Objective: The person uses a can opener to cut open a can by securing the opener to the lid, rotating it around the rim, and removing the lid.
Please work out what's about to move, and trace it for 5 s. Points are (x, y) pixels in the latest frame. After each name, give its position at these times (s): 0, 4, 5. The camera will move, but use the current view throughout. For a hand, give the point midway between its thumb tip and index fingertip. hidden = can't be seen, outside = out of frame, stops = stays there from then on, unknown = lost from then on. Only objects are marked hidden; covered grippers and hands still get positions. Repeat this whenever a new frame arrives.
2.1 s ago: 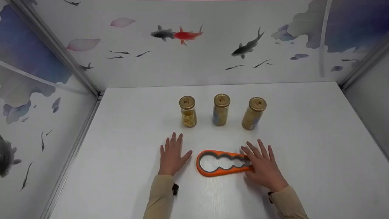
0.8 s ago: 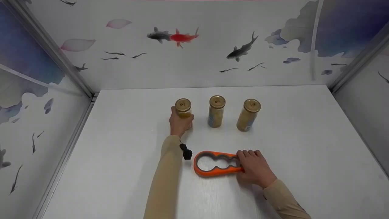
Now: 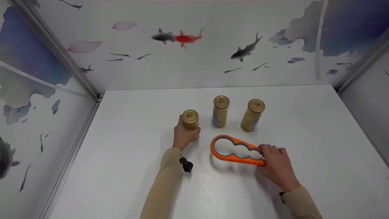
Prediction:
orange and gray jar opener: (241, 151) (238, 138) (256, 145)
glass jar of yellow fruit: (191, 127) (217, 149) (201, 136)
gold metal jar lid: (190, 116) (238, 137) (256, 144)
left hand: (198, 123) (226, 148) (210, 133)
right hand: (261, 157) (259, 140) (276, 150)

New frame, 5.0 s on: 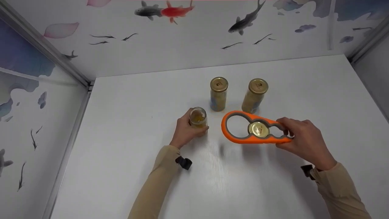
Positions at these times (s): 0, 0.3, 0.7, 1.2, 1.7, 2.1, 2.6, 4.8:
orange and gray jar opener: (258, 130) (260, 132) (261, 131) (260, 132) (256, 134) (254, 134) (249, 134) (234, 133)
glass jar of yellow fruit: (199, 123) (195, 116) (192, 108) (189, 101) stops
gold metal jar lid: (258, 129) (261, 132) (261, 131) (260, 133) (257, 135) (254, 134) (250, 134) (234, 133)
left hand: (208, 119) (203, 112) (199, 104) (194, 98) (183, 107) (186, 121) (203, 127) unknown
right hand: (280, 135) (282, 138) (282, 138) (281, 140) (277, 141) (274, 141) (269, 140) (250, 139)

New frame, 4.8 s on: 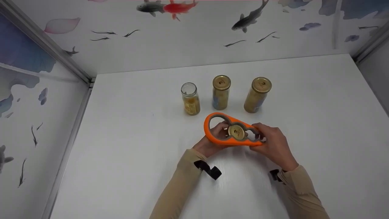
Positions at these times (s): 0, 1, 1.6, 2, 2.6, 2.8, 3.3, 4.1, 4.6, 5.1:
orange and gray jar opener: (236, 132) (244, 130) (248, 131) (248, 132) (247, 133) (247, 133) (246, 133) (247, 135) (247, 136) (249, 133)
gold metal jar lid: (236, 132) (227, 134) (216, 132) (208, 128) (191, 124) (190, 123) (189, 122) (188, 122) (188, 122) hidden
right hand: (252, 138) (263, 135) (265, 138) (265, 139) (263, 139) (263, 140) (263, 141) (263, 142) (263, 143) (266, 141)

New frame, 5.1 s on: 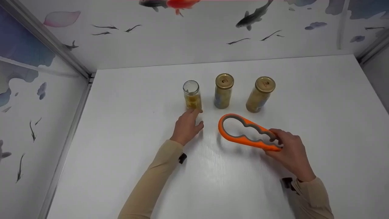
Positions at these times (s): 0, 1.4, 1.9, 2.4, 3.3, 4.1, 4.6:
orange and gray jar opener: (250, 133) (255, 114) (254, 110) (255, 109) (253, 107) (238, 112) (237, 114)
glass jar of pale fruit with blue label: (223, 94) (223, 94) (224, 93) (222, 94) (227, 110) (233, 121) (233, 124)
gold metal jar lid: (224, 81) (224, 81) (224, 81) (223, 82) (230, 100) (237, 111) (237, 113)
left hand: (205, 118) (220, 95) (227, 90) (229, 92) (234, 107) (246, 117) (243, 122)
right hand: (268, 141) (277, 120) (277, 117) (280, 115) (277, 113) (262, 115) (260, 119)

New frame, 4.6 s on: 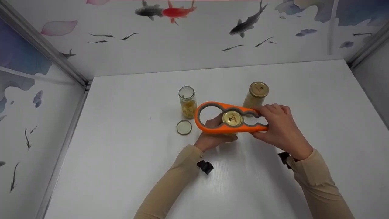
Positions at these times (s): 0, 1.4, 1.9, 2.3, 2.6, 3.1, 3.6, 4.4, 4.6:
orange and gray jar opener: (232, 119) (229, 131) (233, 135) (239, 124) (244, 121) (250, 126) (249, 131) (247, 135) (246, 136)
glass jar of pale fruit with blue label: (229, 128) hidden hidden hidden (221, 131) (214, 118) (217, 114) (218, 108) (219, 106)
gold metal jar lid: (232, 118) (231, 129) (234, 133) (242, 123) (245, 121) (250, 125) (250, 131) (247, 135) (247, 136)
right hand: (255, 123) (249, 124) (248, 125) (256, 124) (261, 123) (265, 131) (264, 136) (261, 140) (261, 141)

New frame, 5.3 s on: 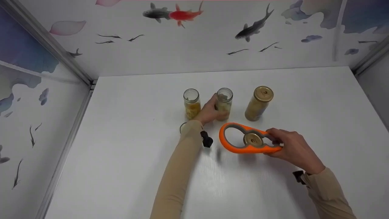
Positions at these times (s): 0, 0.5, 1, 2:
orange and gray jar opener: (252, 140) (250, 142) (248, 143) (244, 144)
gold metal jar lid: (253, 140) (250, 142) (249, 143) (245, 144)
left hand: (229, 105) (227, 104) (223, 108) (226, 135)
right hand: (267, 146) (266, 147) (264, 148) (260, 150)

